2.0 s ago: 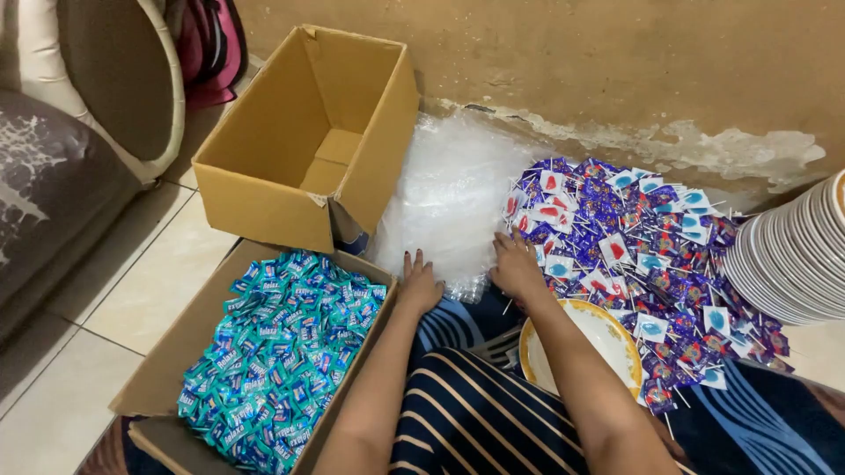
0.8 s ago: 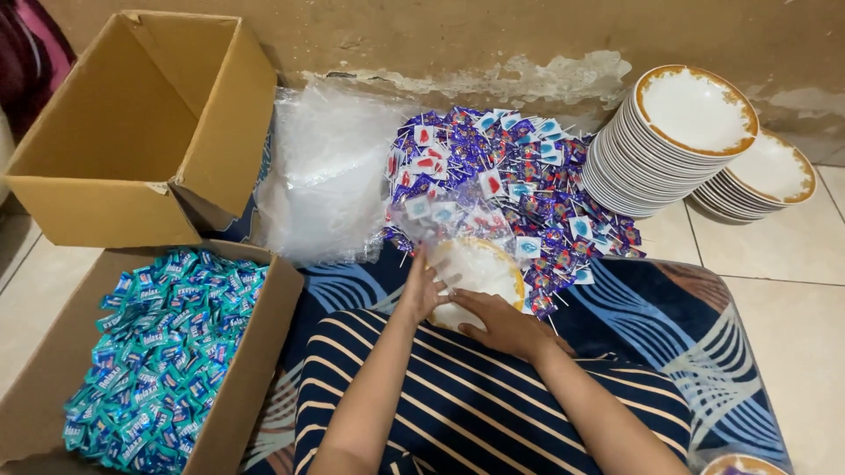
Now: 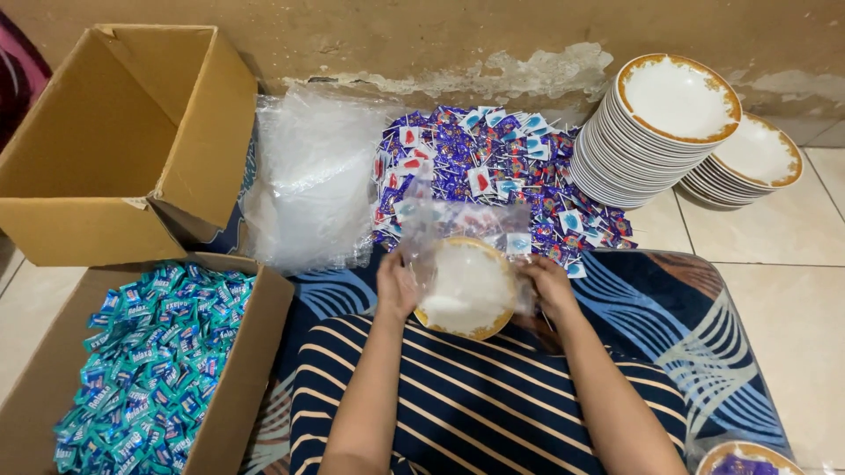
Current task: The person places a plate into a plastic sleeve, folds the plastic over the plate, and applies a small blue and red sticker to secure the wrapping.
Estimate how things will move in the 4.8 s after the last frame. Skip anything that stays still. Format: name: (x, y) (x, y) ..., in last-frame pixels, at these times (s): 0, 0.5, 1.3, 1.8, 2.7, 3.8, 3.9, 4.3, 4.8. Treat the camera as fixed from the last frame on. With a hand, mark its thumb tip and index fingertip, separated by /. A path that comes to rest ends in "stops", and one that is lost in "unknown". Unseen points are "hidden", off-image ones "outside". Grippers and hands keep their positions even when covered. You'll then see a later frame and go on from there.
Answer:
white plate with gold rim: (465, 288) (465, 288) (464, 287) (502, 277) (510, 316) (497, 273) (500, 266) (504, 261) (504, 258)
clear plastic sleeve: (465, 253) (470, 223) (444, 231) (424, 236) (467, 238) (484, 213) (486, 206) stops
left hand: (399, 248)/(411, 240) (462, 270)/(451, 260) (437, 262)/(427, 259) (410, 249)/(409, 253) (465, 277)/(459, 265) (447, 263)/(431, 254) (448, 263)/(432, 253) (447, 265)/(439, 265) (449, 264)/(445, 265)
right hand: (517, 265)/(521, 257) (491, 281)/(501, 266) (493, 287)/(514, 279) (531, 252)/(539, 248) (532, 270)/(528, 256) (537, 248)/(537, 252) (540, 247)/(541, 249) (549, 252)/(554, 249) (553, 249)/(567, 248)

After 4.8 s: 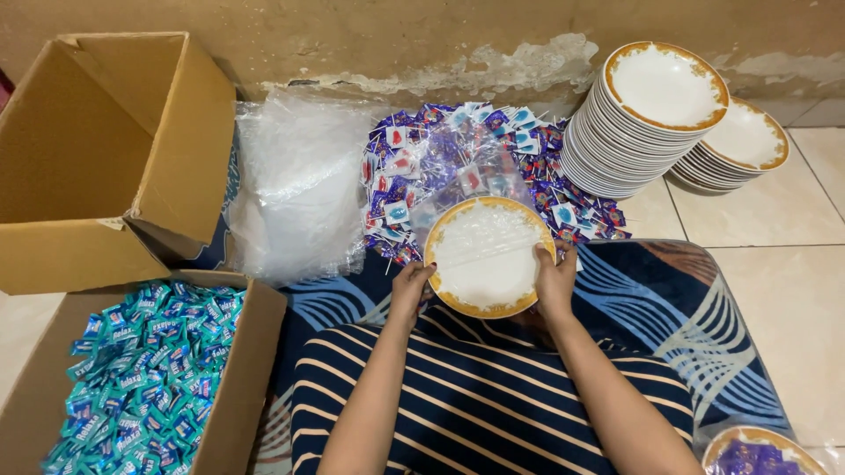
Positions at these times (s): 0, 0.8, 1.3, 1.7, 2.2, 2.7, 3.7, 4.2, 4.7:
white plate with gold rim: (488, 257) (472, 288) (482, 268) (490, 261) (510, 241) (482, 250) (489, 233) (480, 245) (460, 256)
clear plastic sleeve: (475, 205) (446, 206) (461, 207) (475, 206) (495, 206) (468, 219) (494, 235) (485, 240) (466, 246)
left hand: (436, 265)/(432, 266) (405, 261)/(397, 259) (417, 261)/(415, 260) (433, 263)/(425, 263) (475, 284)/(468, 287) (427, 253)/(429, 251) (471, 305)/(471, 286) (444, 270)/(429, 269) (424, 277)/(404, 255)
right hand: (538, 244)/(552, 243) (503, 256)/(506, 235) (523, 248)/(532, 230) (537, 250)/(542, 251) (558, 246)/(558, 246) (523, 254)/(522, 255) (494, 263)/(515, 246) (487, 274)/(504, 255) (496, 268)/(502, 269)

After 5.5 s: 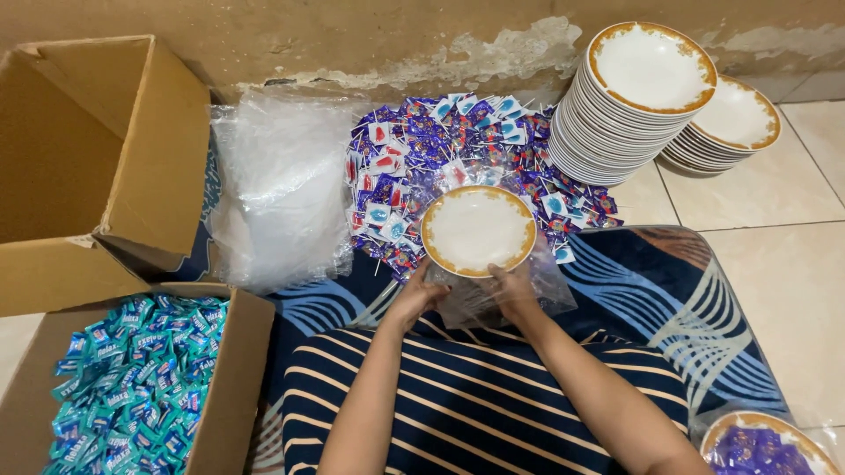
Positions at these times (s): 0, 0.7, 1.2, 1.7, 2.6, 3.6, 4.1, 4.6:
white plate with gold rim: (478, 231) (469, 228) (460, 233) (463, 227) (447, 229) (453, 245) stops
clear plastic sleeve: (486, 247) (479, 253) (463, 248) (466, 238) (449, 242) (453, 248) stops
left hand: (452, 291)/(431, 255) (446, 304)/(441, 269) (440, 288)/(432, 259) (469, 303)/(457, 257) (441, 290)/(435, 288) (405, 261)/(415, 265) (408, 246)/(418, 263) (395, 260)/(401, 260)
right hand: (485, 259)/(503, 238) (477, 256)/(483, 255) (469, 288)/(466, 263) (464, 309)/(460, 302) (503, 256)/(493, 254) (481, 284)/(487, 262) (503, 253)/(499, 259) (498, 248)/(496, 255)

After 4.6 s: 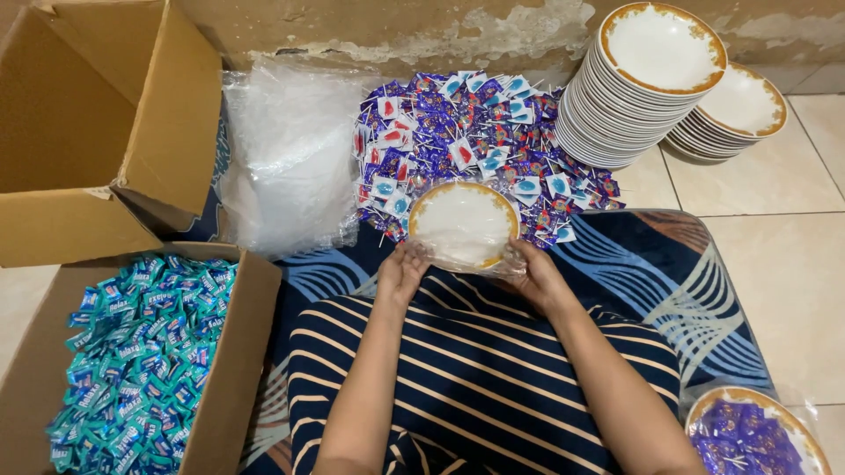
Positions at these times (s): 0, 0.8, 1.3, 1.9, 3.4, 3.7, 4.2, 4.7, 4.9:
left hand: (402, 244)/(408, 245) (437, 266)/(438, 250) (412, 261)/(415, 256) (412, 261)/(411, 262) (434, 249)/(435, 248) (409, 249)/(414, 248) (408, 242)/(409, 252) (443, 268)/(422, 246) (431, 264)/(424, 246)
right hand: (507, 235)/(505, 242) (519, 236)/(523, 231) (537, 241)/(536, 231) (535, 236)/(532, 226) (531, 239)/(532, 243) (502, 245)/(506, 257) (490, 251)/(499, 243) (513, 248)/(512, 239) (522, 248)/(517, 232)

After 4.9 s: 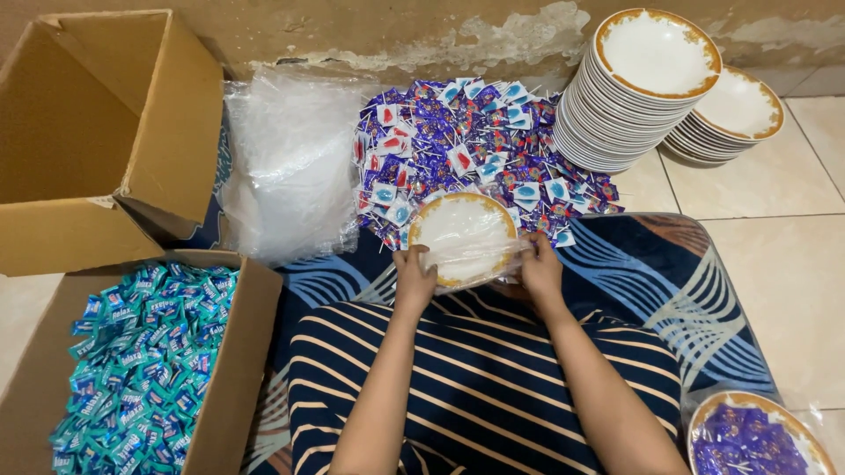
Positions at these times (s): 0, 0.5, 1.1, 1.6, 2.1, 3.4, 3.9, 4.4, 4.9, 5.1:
left hand: (434, 269)/(427, 252) (426, 282)/(427, 271) (440, 260)/(438, 266) (418, 249)/(425, 263) (418, 256)/(414, 262) (427, 262)/(425, 245) (410, 246)/(412, 246) (407, 245)/(410, 253) (380, 243)/(403, 244) (396, 248)/(404, 251)
right hand: (525, 252)/(519, 237) (523, 247)/(525, 242) (528, 237)/(535, 235) (513, 251)/(518, 260) (509, 248)/(510, 260) (527, 241)/(527, 238) (515, 239)/(516, 235) (506, 248)/(507, 258) (494, 242)/(499, 251) (501, 245)/(511, 242)

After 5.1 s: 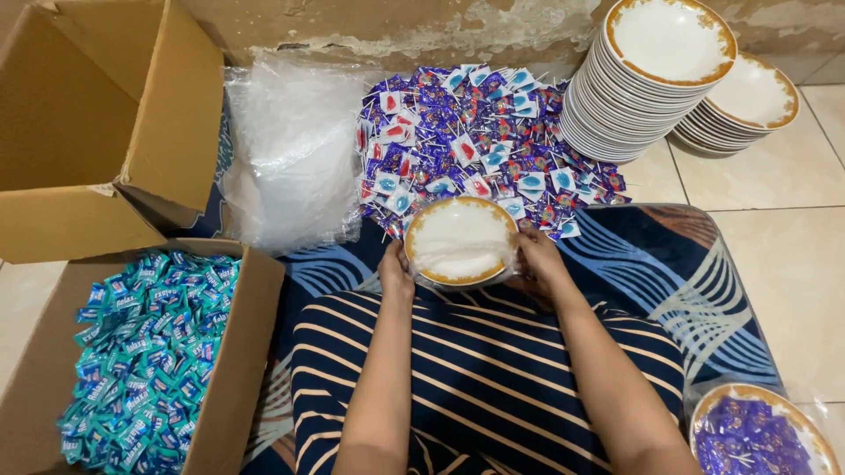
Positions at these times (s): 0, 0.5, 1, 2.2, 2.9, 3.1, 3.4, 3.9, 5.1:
white plate with gold rim: (461, 240) (465, 262) (464, 255) (469, 243) (467, 244) stops
clear plastic sleeve: (461, 244) (466, 266) (463, 258) (469, 243) (467, 244) stops
purple wrapped lollipop: hidden hidden hidden hidden (518, 264) (453, 276) (453, 254) (448, 238) (448, 238)
left hand: (399, 239)/(407, 241) (410, 259)/(406, 256) (409, 255)/(405, 250) (440, 266)/(444, 269) (438, 273)/(449, 258) (435, 270)/(448, 261) (458, 277)/(458, 280) (483, 310)/(475, 276) (467, 306)/(459, 275)
right hand: (507, 236)/(516, 233) (504, 256)/(520, 255) (510, 252)/(512, 246) (540, 256)/(553, 242) (502, 270)/(502, 263) (492, 275)/(484, 268) (489, 262)/(487, 263) (474, 245)/(470, 225) (533, 249)/(527, 236)

